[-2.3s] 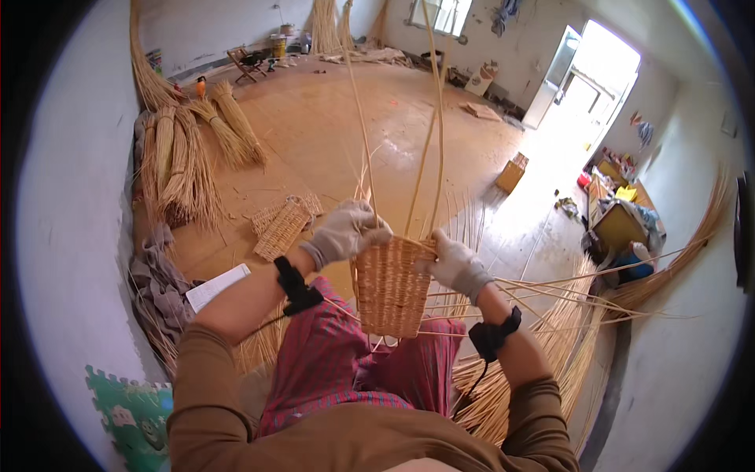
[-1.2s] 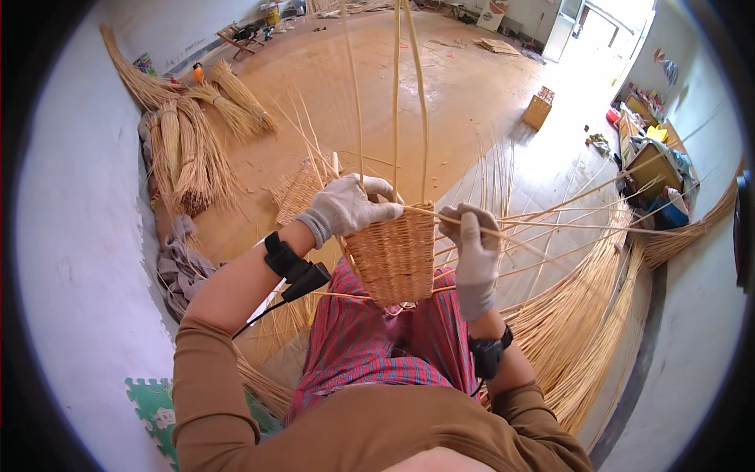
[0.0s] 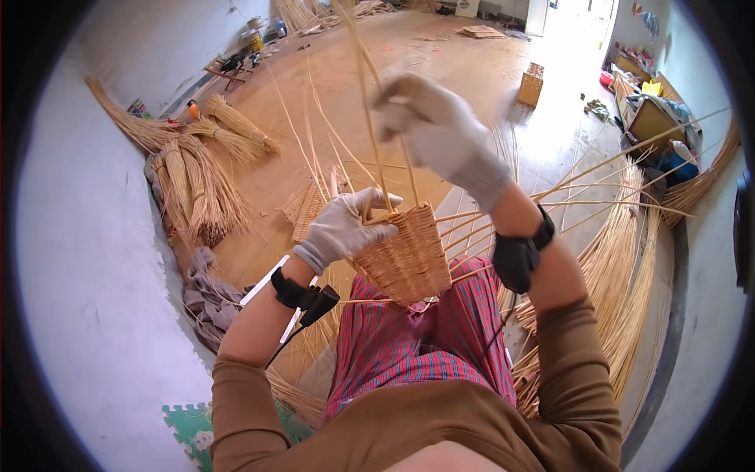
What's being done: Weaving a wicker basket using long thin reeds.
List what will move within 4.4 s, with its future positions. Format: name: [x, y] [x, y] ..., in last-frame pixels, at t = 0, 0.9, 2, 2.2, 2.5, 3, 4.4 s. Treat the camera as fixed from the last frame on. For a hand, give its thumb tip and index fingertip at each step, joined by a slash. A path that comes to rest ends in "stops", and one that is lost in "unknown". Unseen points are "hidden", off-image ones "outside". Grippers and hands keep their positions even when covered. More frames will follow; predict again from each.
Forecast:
long thin reed: [368, 118] [548, 133] [373, 81] [327, 104] [292, 140] [321, 100] [301, 111]
left hand: [398, 231]/[398, 205] [378, 204]/[396, 203] [397, 198]/[391, 197] [393, 200]/[395, 194] [393, 197]/[396, 194] [391, 199]/[394, 198] [371, 189]/[381, 181]
right hand: [395, 116]/[381, 102] [483, 169]/[476, 166] [361, 112]/[339, 95] [339, 167]/[330, 169] [334, 178]/[329, 195] [348, 148]/[333, 170] [334, 160]/[318, 168]

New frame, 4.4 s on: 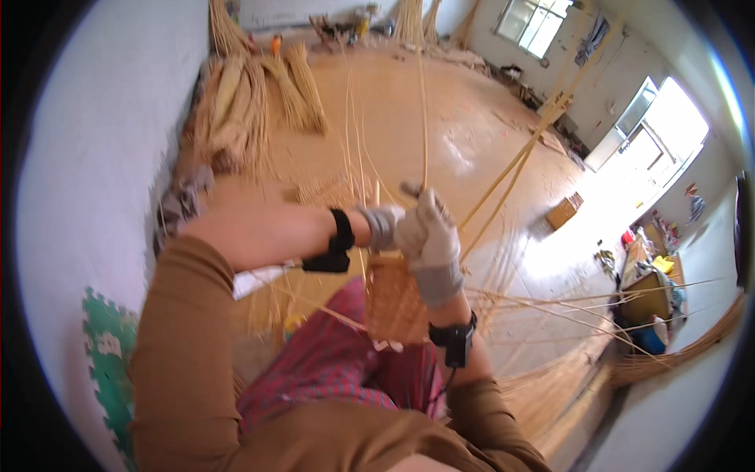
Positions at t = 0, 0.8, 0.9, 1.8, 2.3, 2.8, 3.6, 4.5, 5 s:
partly woven wicker basket: [396, 300] [374, 286] [380, 285] [387, 311] [398, 299] [404, 302] [413, 304] [409, 300] [408, 300]
long thin reed: [425, 130] [310, 124] [317, 121] [490, 274] [662, 344] [659, 363] [419, 171] [409, 157] [396, 151]
left hand: [408, 225]/[420, 224] [387, 237]/[392, 234] [387, 237]/[391, 234] [375, 242]/[382, 239] [397, 244]/[399, 243] [399, 252]/[416, 254] [430, 254]/[436, 246] [406, 245]/[414, 236] [406, 245]/[415, 235]
right hand: [425, 191]/[401, 185] [363, 199]/[365, 202] [363, 196]/[366, 201] [506, 305]/[498, 291] [651, 363]/[651, 361] [661, 375]/[654, 390] [401, 226]/[415, 218] [403, 235]/[410, 221] [397, 240]/[401, 222]

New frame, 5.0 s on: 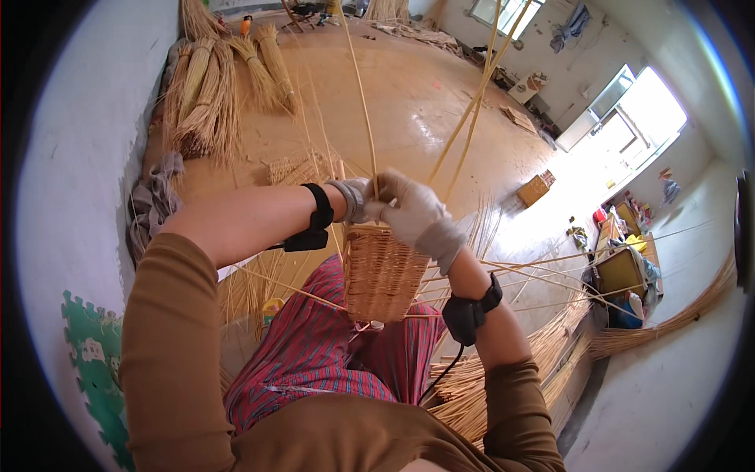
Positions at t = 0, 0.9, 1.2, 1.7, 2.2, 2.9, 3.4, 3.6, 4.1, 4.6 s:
long thin reed: [367, 118] [362, 123] [383, 136] [481, 201] [508, 241] [508, 254] [503, 254] [501, 266] [442, 222] [383, 165]
left hand: [378, 216]/[386, 207] [367, 220]/[370, 212] [378, 219]/[379, 206] [376, 216]/[382, 207] [385, 214]/[388, 202] [397, 249]/[401, 222] [419, 246]/[397, 235] [411, 247]/[397, 233] [406, 250]/[404, 226] [412, 260]/[419, 239]
right hand: [369, 208]/[373, 189] [366, 209]/[377, 198] [372, 204]/[382, 191] [397, 217]/[410, 216] [430, 230]/[438, 233] [445, 236]/[450, 240] [432, 238]/[442, 242] [432, 244]/[443, 249] [444, 208]/[434, 224] [402, 201]/[402, 211]

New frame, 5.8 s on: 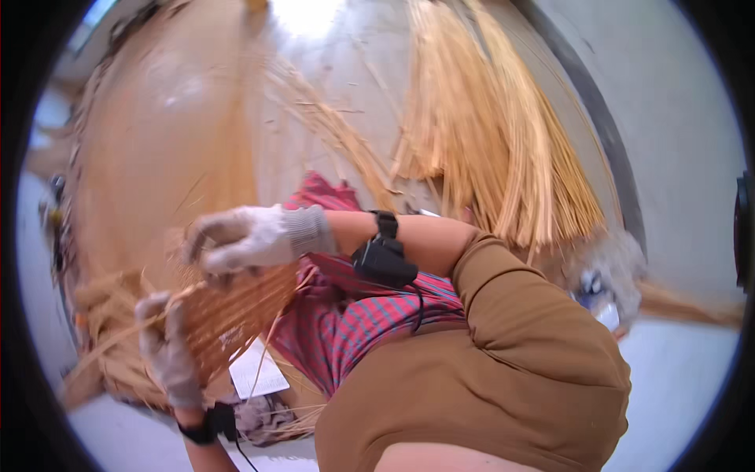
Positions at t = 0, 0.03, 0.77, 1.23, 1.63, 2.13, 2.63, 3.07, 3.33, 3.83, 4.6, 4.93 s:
partly woven wicker basket: [234, 314] [233, 314] [224, 311] [226, 316] [230, 317] [239, 311] [235, 317] [225, 332] [227, 331] [224, 333] [227, 329] [223, 334]
short wooden dowel: hidden hidden hidden hidden [502, 276] [446, 170] [117, 250] [146, 264] [148, 265] [143, 272] [139, 301] [136, 308]
left hand: [174, 301]/[168, 297] [173, 302]/[168, 298] [128, 319]/[129, 311] [134, 329]/[130, 319] [143, 329]/[140, 321] [179, 312]/[173, 302] [210, 310]/[181, 294] [205, 304]/[170, 283] [207, 305]/[176, 284] [209, 309]/[174, 284] [200, 310]/[174, 294] [196, 320]/[165, 307]
right hand: [223, 249]/[217, 244] [256, 245]/[250, 248] [476, 267]/[480, 270] [482, 258]/[482, 264] [498, 259]/[492, 268] [430, 194]/[420, 181] [117, 257]/[117, 254] [141, 264]/[148, 272] [145, 276]/[160, 274] [140, 276]/[150, 280] [104, 240]/[98, 254] [132, 214]/[127, 237]

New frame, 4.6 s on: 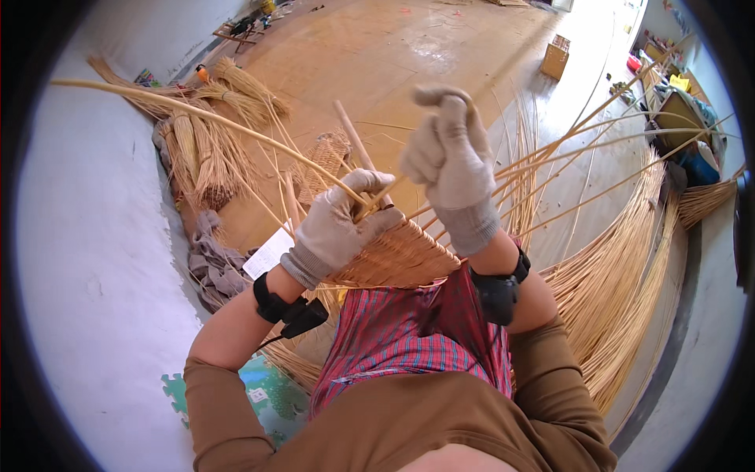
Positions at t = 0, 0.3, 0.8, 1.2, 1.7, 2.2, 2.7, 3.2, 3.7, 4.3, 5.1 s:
partly woven wicker basket: [395, 254] [388, 253] [381, 257] [386, 258] [367, 250] [377, 252] [378, 248] [380, 251] [380, 252] [391, 255] [378, 255]
short wooden dowel: [360, 151] [350, 150] [346, 151] [345, 150] [344, 149] [343, 148] [345, 140] [339, 142] [341, 144] [356, 134] [351, 136]
left hand: [398, 221]/[390, 187] [380, 219]/[374, 183] [377, 216]/[376, 214] [361, 210]/[357, 217] [354, 212]/[354, 204] [365, 221]/[366, 204] [369, 219]/[358, 199] [372, 215]/[360, 198] [374, 213]/[361, 199] [384, 209]/[358, 202] [371, 208]/[377, 180]
right hand: [450, 108]/[417, 97] [465, 124]/[436, 123] [467, 139]/[432, 131] [522, 173]/[498, 153] [442, 262]/[427, 251] [413, 259]/[406, 250] [401, 277]/[396, 262] [436, 194]/[433, 165] [428, 169]/[441, 185] [363, 206]/[359, 184] [392, 217]/[384, 195]

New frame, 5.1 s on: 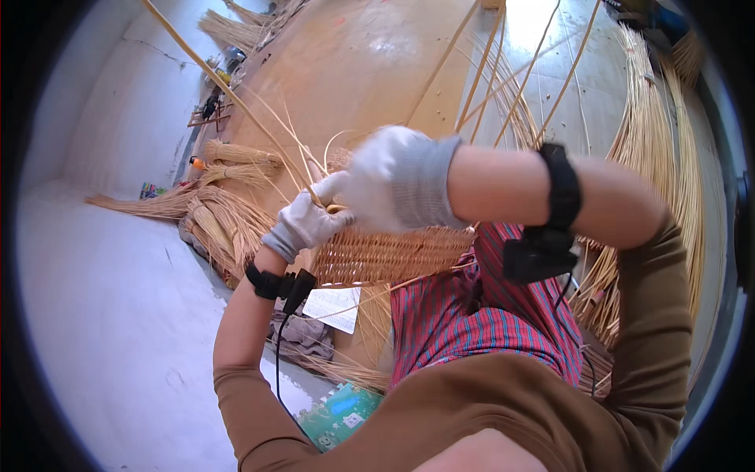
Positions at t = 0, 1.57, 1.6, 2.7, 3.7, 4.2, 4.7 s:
partly woven wicker basket: [383, 253] [384, 256] [385, 255] [395, 239] [429, 254] [425, 259] [421, 260]
short wooden dowel: [311, 164] [300, 178] [298, 179] hidden hidden [332, 254] [328, 260]
left hand: [359, 215]/[353, 189] [393, 232]/[364, 221] [392, 232]/[363, 221] [354, 252]/[350, 246] [395, 266]/[392, 255] [398, 267]/[395, 251] [400, 268]/[392, 263]
right hand: [367, 215]/[355, 200] [437, 253]/[444, 239] [442, 250]/[448, 234] [434, 207]/[457, 170] [380, 188]/[372, 174] [462, 217]/[464, 194] [464, 223]/[452, 221]

